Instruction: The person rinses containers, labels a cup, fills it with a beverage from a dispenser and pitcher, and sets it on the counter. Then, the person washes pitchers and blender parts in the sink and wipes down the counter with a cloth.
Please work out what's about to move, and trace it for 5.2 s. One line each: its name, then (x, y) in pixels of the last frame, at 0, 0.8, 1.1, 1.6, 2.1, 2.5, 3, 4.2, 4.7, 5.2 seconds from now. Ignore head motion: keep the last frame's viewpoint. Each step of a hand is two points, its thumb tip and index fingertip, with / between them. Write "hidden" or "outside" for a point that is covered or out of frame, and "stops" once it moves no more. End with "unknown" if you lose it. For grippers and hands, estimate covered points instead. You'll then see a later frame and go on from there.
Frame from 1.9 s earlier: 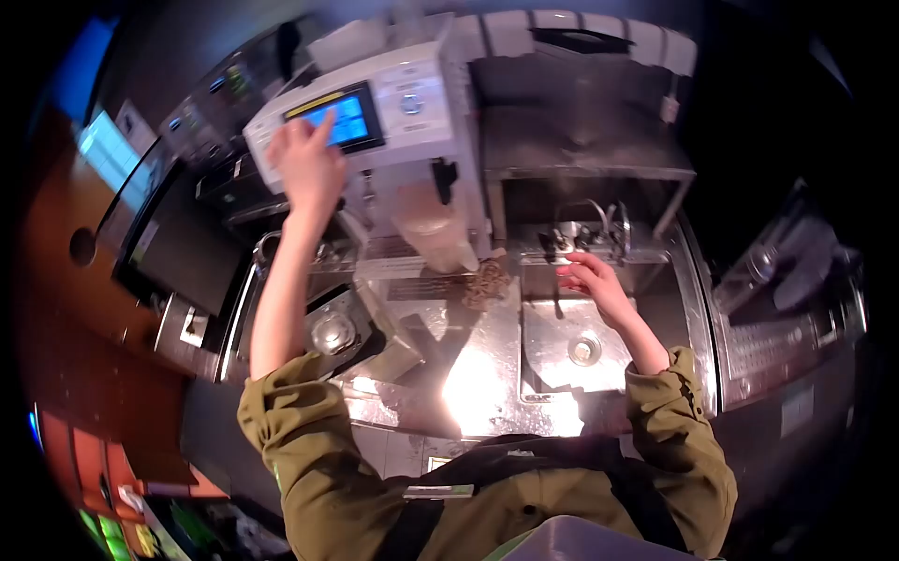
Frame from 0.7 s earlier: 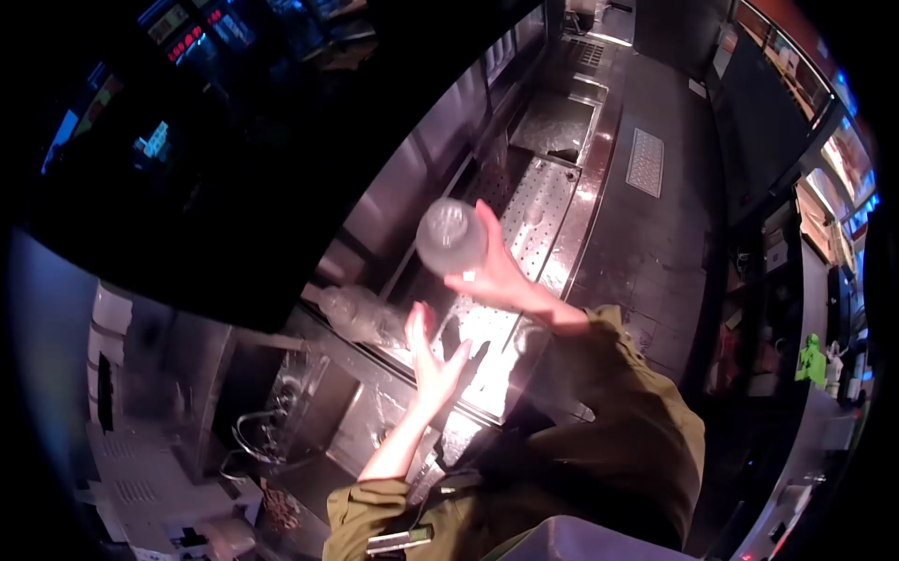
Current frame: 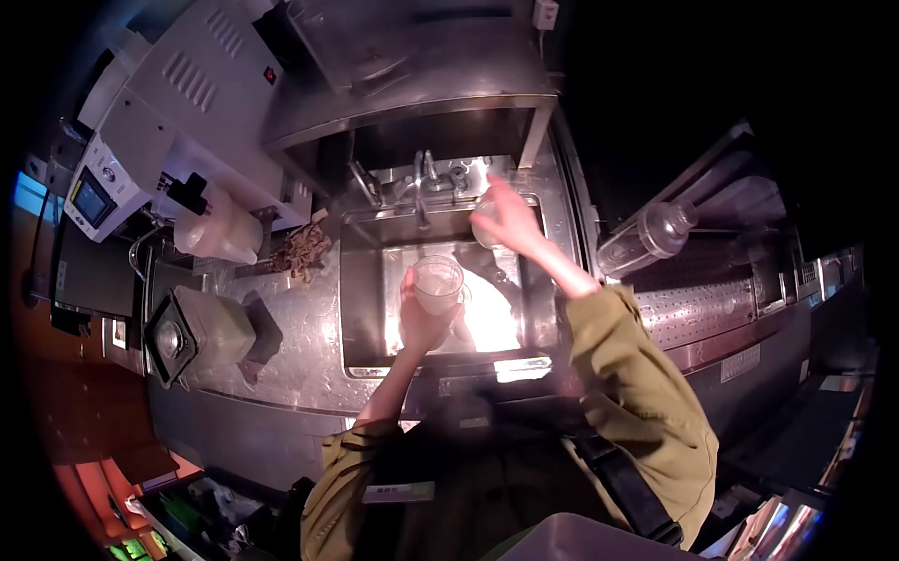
clear plastic shaker cup: (437, 283) (381, 282) (365, 291) (389, 285) (466, 296) (487, 308) (480, 295) (431, 267) (440, 307) (543, 325)
clear domed shaker lid: (487, 224) (451, 293) (444, 309) (454, 303) (607, 306) (661, 269) stops
left hand: (457, 305)/(410, 271) (406, 308)/(360, 281) (391, 316)/(339, 291) (403, 311)/(357, 279) (463, 305)/(426, 265) (479, 294)/(431, 270) (476, 285)/(425, 260) (444, 291)/(417, 257) (394, 288)/(403, 290) (525, 308)/(548, 320)
right hand: (479, 217)/(491, 194) (457, 280)/(447, 278) (441, 301)/(434, 302) (433, 313)/(445, 287) (598, 323)/(615, 313) (711, 273)/(724, 275) (682, 311)/(694, 305) (458, 217)/(480, 201) (522, 261)/(537, 256) (672, 263)/(685, 250)

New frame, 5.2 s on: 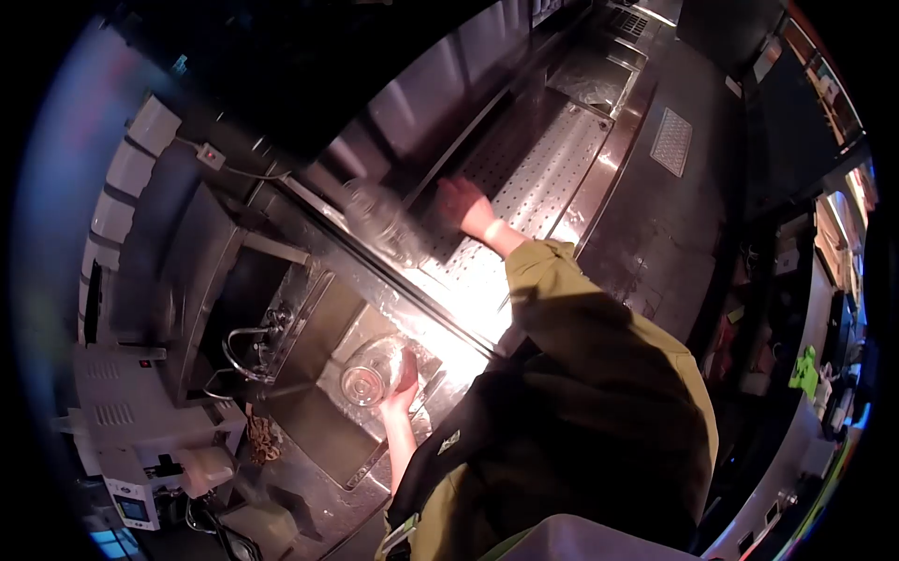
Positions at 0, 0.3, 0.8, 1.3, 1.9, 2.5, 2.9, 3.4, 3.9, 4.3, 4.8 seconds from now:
clear plastic shaker cup: (374, 372) (448, 255) (440, 245) (499, 177) hidden hidden hidden hidden hidden hidden hidden
clear domed shaker lid: (448, 205) (479, 170) (426, 182) (446, 155) hidden hidden hidden hidden hidden hidden hidden
left hand: (365, 366)/(397, 352) (436, 262)/(473, 255) (454, 242)/(477, 229) (586, 149)/(576, 139) (575, 56)/(564, 58) (615, 73)/(606, 86) (662, 11)/(658, 8) outside outside outside outside
right hand: (444, 203)/(443, 180) (490, 162)/(499, 135) (436, 211)/(437, 194) (693, 194)/(690, 186) (712, 102)/(711, 104) (707, 58)/(703, 60) (707, 33)/(702, 35) (691, 0)/(688, 2) outside outside outside

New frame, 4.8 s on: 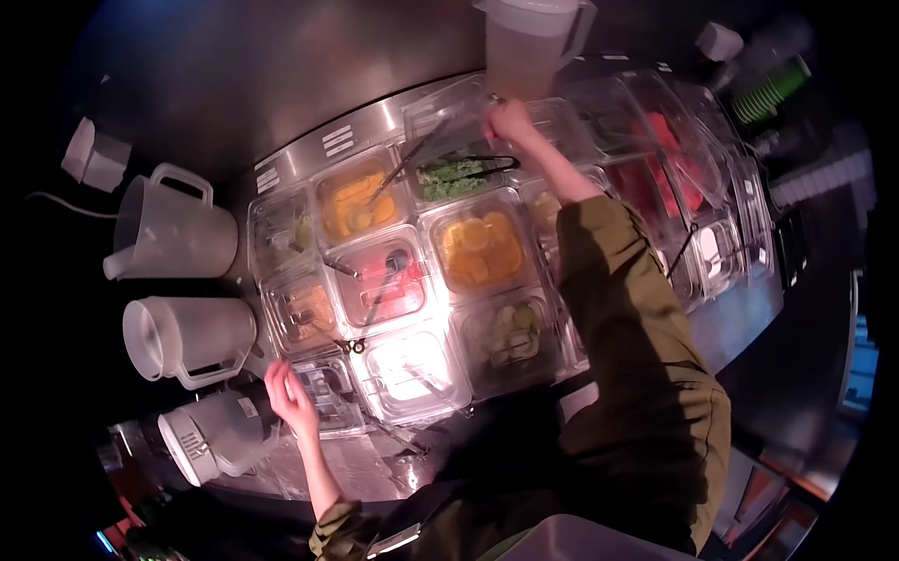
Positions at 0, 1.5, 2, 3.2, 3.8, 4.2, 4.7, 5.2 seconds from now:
small clear square container lid: (449, 119) (479, 157) (479, 157) (479, 157) (479, 157) (479, 157) hidden hidden
small clear square container lid: hidden (571, 190) (553, 209) stops
small clear square container lid: hidden (612, 293) (606, 288) (655, 274) (659, 270) stops
large clear rectangular container lid: (671, 151) (671, 151) (677, 156) (715, 234) (723, 228) (723, 212) hidden hidden
left hand: (291, 374)/(287, 363) (645, 321)/(638, 311) (640, 309)/(633, 282) (685, 287)/(693, 269) (692, 291)/(698, 273) (689, 291)/(692, 273) (677, 325)/(679, 302) (444, 537)/(438, 535)
right hand: (472, 111)/(480, 126) (638, 167)/(644, 164) (664, 174)/(666, 173) (767, 248)/(769, 245) (770, 260)/(774, 262) (773, 250)/(772, 250) (749, 215)/(748, 205) (764, 179)/(759, 165)

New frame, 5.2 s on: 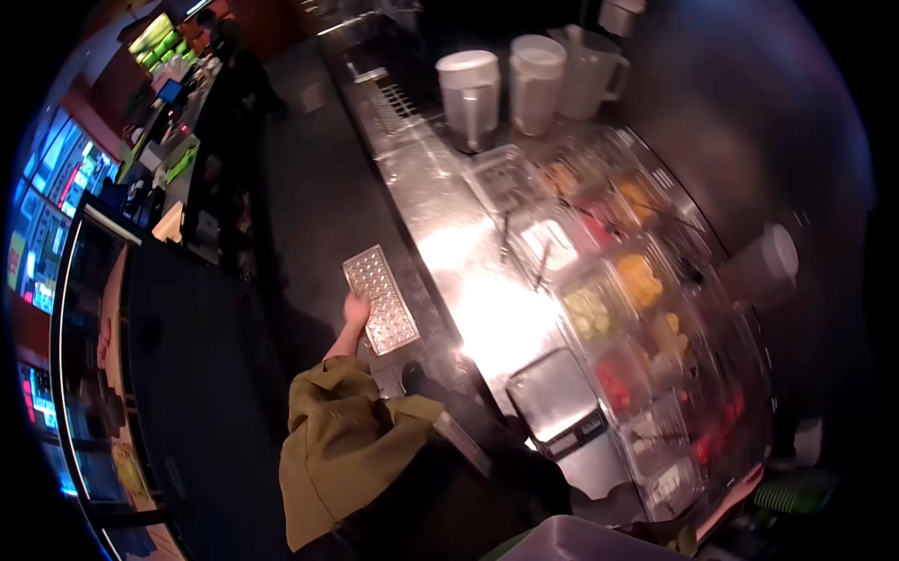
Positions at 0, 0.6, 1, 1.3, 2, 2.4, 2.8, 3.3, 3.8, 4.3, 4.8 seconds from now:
left hand: (364, 293)/(362, 289) (306, 323)/(312, 326) (296, 295)/(301, 307) (284, 234)/(287, 247) (249, 178)/(251, 188) (247, 164)/(248, 173) (247, 137)/(247, 145) (254, 121)/(254, 126) (255, 109)/(256, 111) (261, 101)/(262, 103) (275, 72)/(276, 74)
right hand: (758, 467)/(762, 466) (344, 167)/(347, 152) (293, 139)/(295, 135) (253, 121)/(251, 123) (295, 136)/(301, 138) (286, 116)/(292, 119) (293, 101)/(298, 103) (289, 93)/(293, 95) (283, 79)/(286, 80) (298, 70)/(301, 72) (308, 70)/(309, 72)

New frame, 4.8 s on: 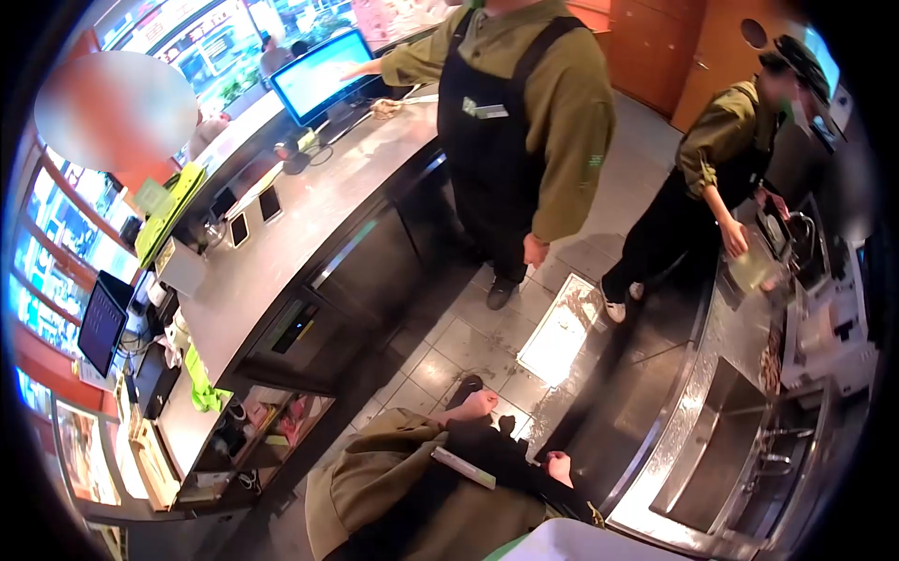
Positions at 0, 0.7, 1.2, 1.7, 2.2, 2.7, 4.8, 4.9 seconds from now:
left hand: (496, 402)/(495, 400) (455, 332)/(453, 336) (340, 189)/(335, 182) (338, 191)/(331, 193) (339, 192)/(332, 194) (339, 192)/(331, 194) (336, 200)/(331, 204) (342, 200)/(335, 201)
right hand: (548, 455)/(546, 455) (536, 392)/(536, 397) (532, 375)/(533, 379) (505, 357)/(509, 362) (499, 338)/(502, 347) (505, 346)/(507, 349) (504, 243)/(501, 246) (472, 307)/(475, 312)

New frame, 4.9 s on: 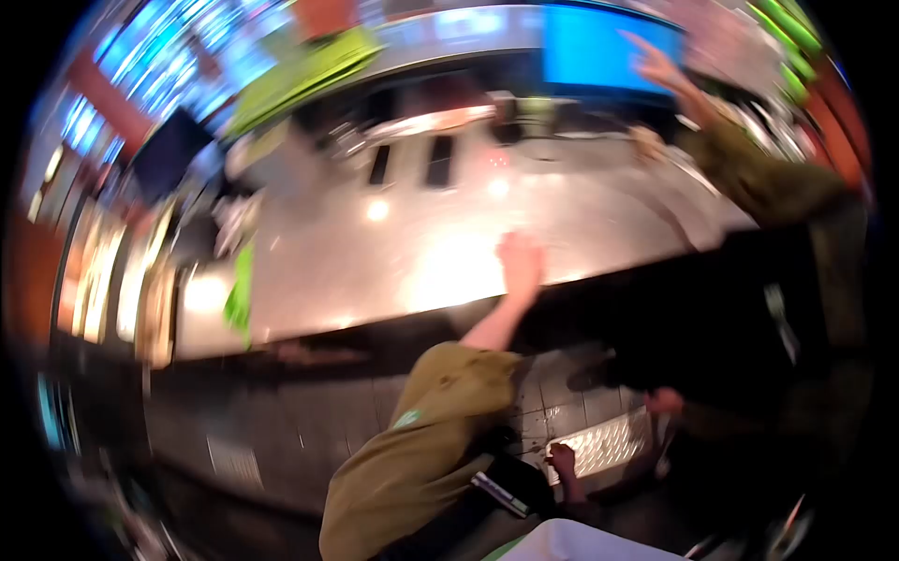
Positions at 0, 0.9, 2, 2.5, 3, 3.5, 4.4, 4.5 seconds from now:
left hand: (540, 252)/(531, 245) (535, 245)/(520, 241) (596, 535)/(600, 527) outside unknown
right hand: (564, 446)/(562, 448) (537, 525)/(534, 524) outside unknown

